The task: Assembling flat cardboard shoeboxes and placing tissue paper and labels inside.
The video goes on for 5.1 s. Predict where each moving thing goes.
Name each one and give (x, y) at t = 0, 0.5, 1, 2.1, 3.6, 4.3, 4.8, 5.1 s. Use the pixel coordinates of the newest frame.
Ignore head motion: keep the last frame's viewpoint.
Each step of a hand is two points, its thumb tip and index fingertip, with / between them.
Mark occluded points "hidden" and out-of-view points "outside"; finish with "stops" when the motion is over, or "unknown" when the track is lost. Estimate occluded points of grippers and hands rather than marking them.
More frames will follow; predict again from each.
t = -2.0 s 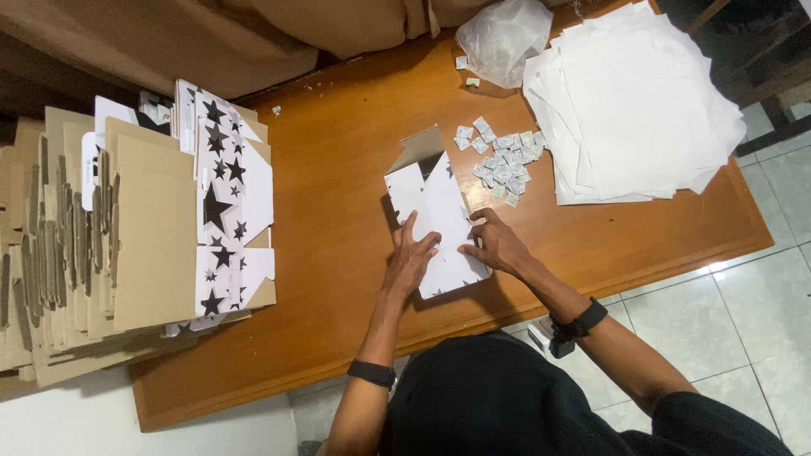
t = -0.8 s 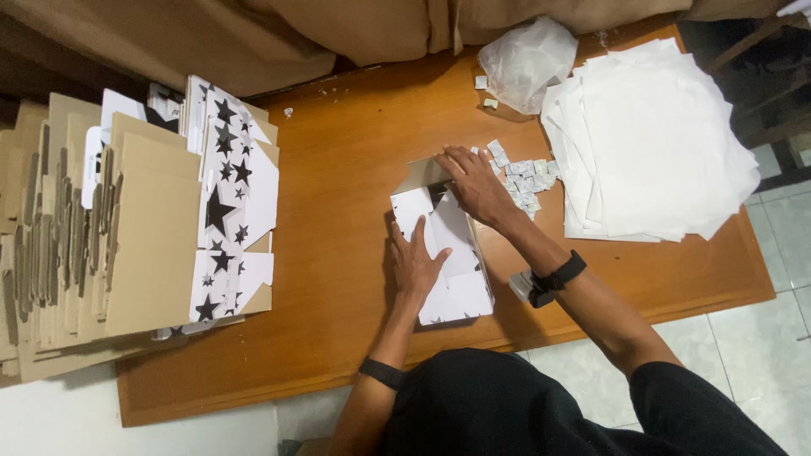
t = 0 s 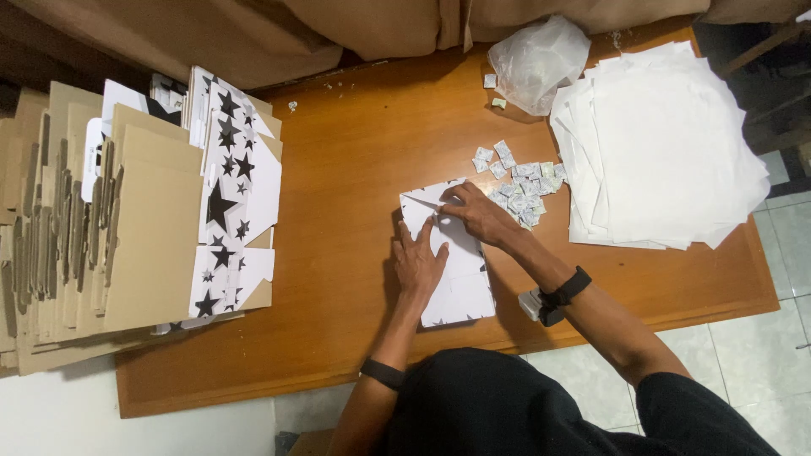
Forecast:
white shoebox with black stars: (447, 253) (448, 252) (446, 250) (452, 250) (446, 212) (436, 225) (441, 229) (442, 228)
left hand: (448, 248)/(429, 220) (446, 246)/(428, 219) (441, 243)/(423, 214) (442, 247)/(416, 174) (396, 269)/(372, 245) (409, 299)/(375, 266) (410, 296)/(383, 263) (408, 287)/(391, 262)
right hand: (466, 215)/(439, 212) (467, 224)/(440, 219) (473, 228)/(474, 210) (509, 266)/(504, 289) (503, 255)/(533, 199) (498, 274)/(515, 243) (495, 283)/(512, 232) (497, 275)/(513, 234)

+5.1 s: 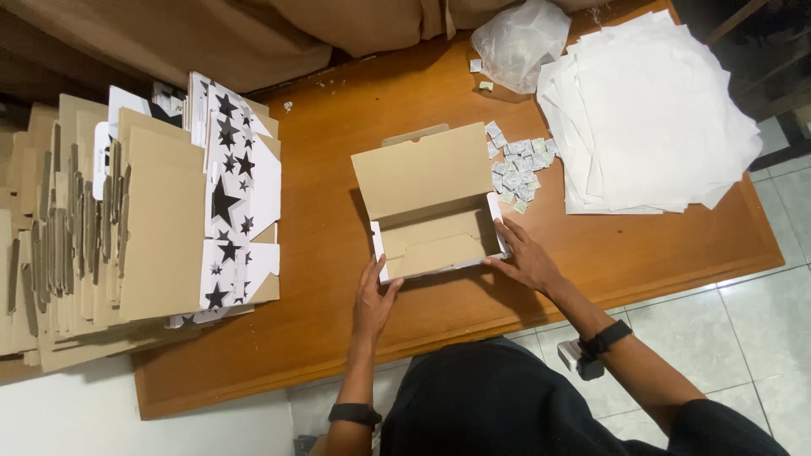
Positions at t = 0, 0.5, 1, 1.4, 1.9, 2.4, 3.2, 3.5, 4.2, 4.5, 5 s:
white shoebox with black stars: (432, 223) (430, 222) (431, 211) (428, 186) stops
white tissue paper sheet: (659, 115) (659, 115) (659, 115) (659, 115) (659, 115) (659, 115) (662, 113) (666, 103) (707, 91) (688, 107) (596, 166)
left hand: (400, 279)/(382, 257) (394, 275)/(383, 259) (394, 263)/(383, 245) (418, 238)/(398, 203) (520, 199)/(512, 172) (624, 150)/(606, 134) (619, 135)/(598, 129) (626, 133)/(608, 119) (630, 87)/(610, 63) (636, 71)/(618, 27) (529, 116)/(533, 117)
right hand: (487, 261)/(500, 220) (487, 252)/(499, 221) (484, 245)/(497, 212) (514, 231)/(544, 203) (598, 216)/(631, 197) (704, 161)/(725, 144) (722, 129)/(728, 116) (711, 123)/(727, 111) (740, 96)/(734, 93) (728, 119)/(718, 115) (678, 183)/(673, 159)

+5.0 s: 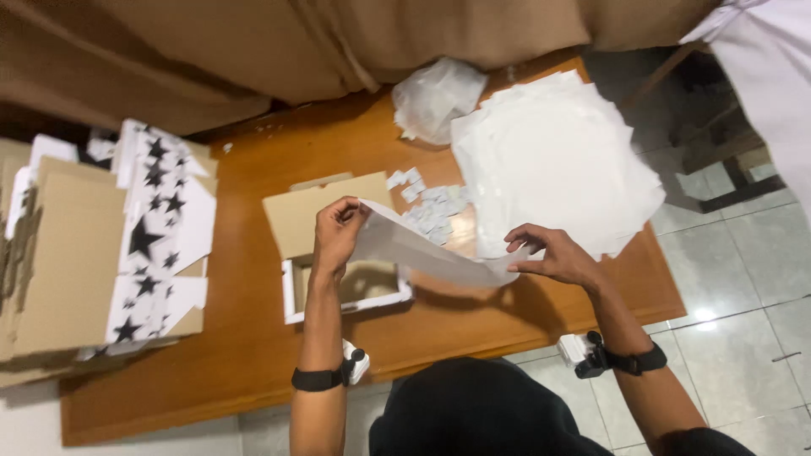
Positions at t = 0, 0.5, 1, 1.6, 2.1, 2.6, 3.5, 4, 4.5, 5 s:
white tissue paper sheet: (435, 253) (344, 311) (323, 307) (326, 275) (348, 279) (358, 284) (348, 290) (354, 301) (367, 300) (373, 306)
left hand: (366, 208)/(371, 208) (275, 260)/(280, 258) (254, 227)/(263, 224) (250, 216)/(257, 227) (249, 266)/(251, 272) (275, 285)/(277, 290) (297, 296)/(294, 284) (343, 326)/(337, 294) (357, 325)/(348, 288) (340, 320)/(350, 290)
right hand: (511, 268)/(509, 244) (450, 290)/(433, 282) (396, 413)/(382, 306) (408, 314)/(407, 308) (432, 253)/(434, 252) (421, 244)/(434, 240) (386, 283)/(382, 262) (378, 318)/(360, 289) (385, 316)/(370, 278) (401, 309)/(380, 279)

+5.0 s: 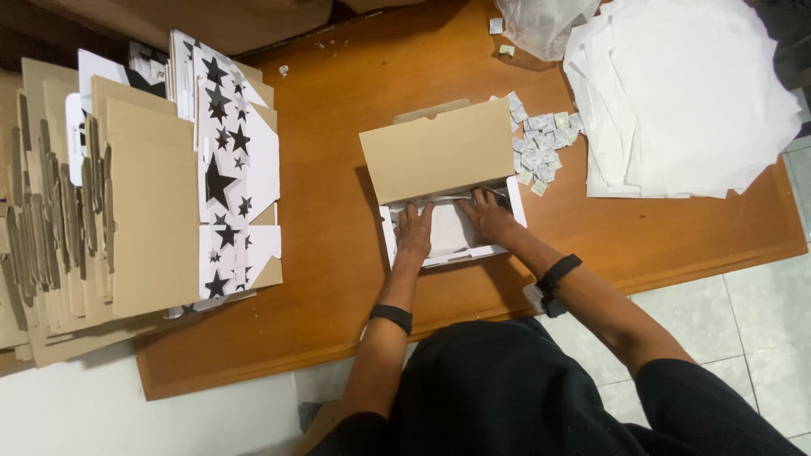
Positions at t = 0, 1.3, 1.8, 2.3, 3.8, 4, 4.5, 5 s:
small silica gel packet: hidden hidden hidden hidden (594, 162) (597, 160) (629, 155) (541, 235)
left hand: (417, 236)/(430, 207) (411, 252)/(420, 210) (427, 241)/(425, 216) (471, 226)/(456, 195) (570, 193)/(554, 183) (572, 192)/(553, 180) (588, 176)/(580, 173) (511, 227)/(505, 228)
right hand: (478, 233)/(459, 199) (477, 232)/(473, 201) (471, 228)/(478, 202) (517, 225)/(528, 193) (579, 172)/(568, 164) (583, 176)/(575, 163) (602, 172)/(601, 165) (528, 231)/(527, 224)

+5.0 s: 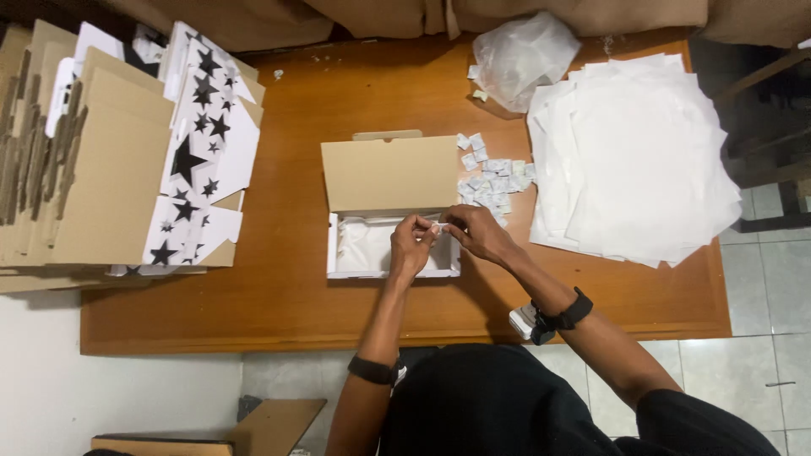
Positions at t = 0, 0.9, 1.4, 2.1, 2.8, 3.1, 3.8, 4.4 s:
white shoebox with black stars: (392, 218) (392, 218) (395, 205) (390, 209) (394, 222) (394, 224) (397, 238) (391, 234)
small silica gel packet: (437, 228) (347, 245) (347, 245) (347, 245) (347, 245) (347, 245) hidden hidden
left hand: (436, 226)/(431, 227) (360, 285)/(363, 268) (353, 279)/(362, 273) (356, 283)/(357, 274) (313, 209)/(304, 197) (312, 206)/(302, 193) (287, 221)/(308, 224) (316, 262)/(308, 251)
right hand: (446, 229)/(447, 223) (404, 279)/(393, 261) (414, 273)/(402, 264) (398, 285)/(401, 268) (428, 205)/(447, 180) (428, 201)/(448, 172) (465, 196)/(446, 205) (391, 283)/(397, 252)

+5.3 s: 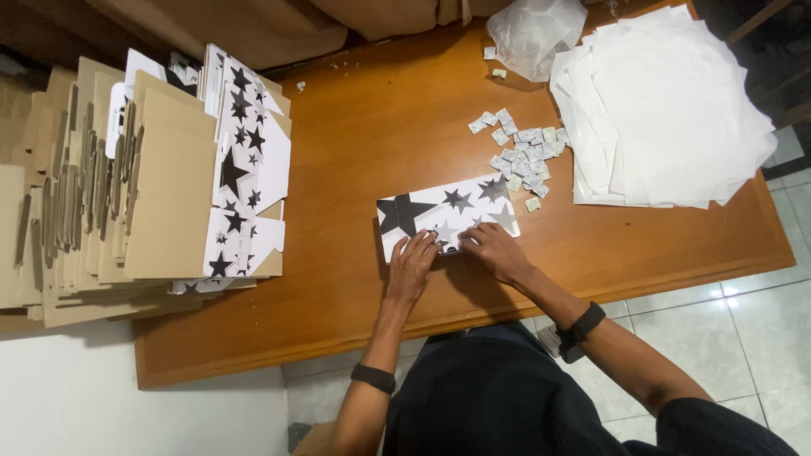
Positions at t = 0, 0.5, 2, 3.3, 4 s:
white shoebox with black stars: (447, 218) (445, 220) (446, 225) (446, 226) (440, 270)
left hand: (421, 259)/(437, 244) (438, 262)/(439, 243) (440, 265)/(442, 252) (522, 265)/(479, 259) (481, 315)/(457, 315)
right hand: (475, 251)/(463, 243) (472, 264)/(453, 255) (462, 262)/(454, 250) (522, 204)/(503, 176) (499, 259)/(476, 236)

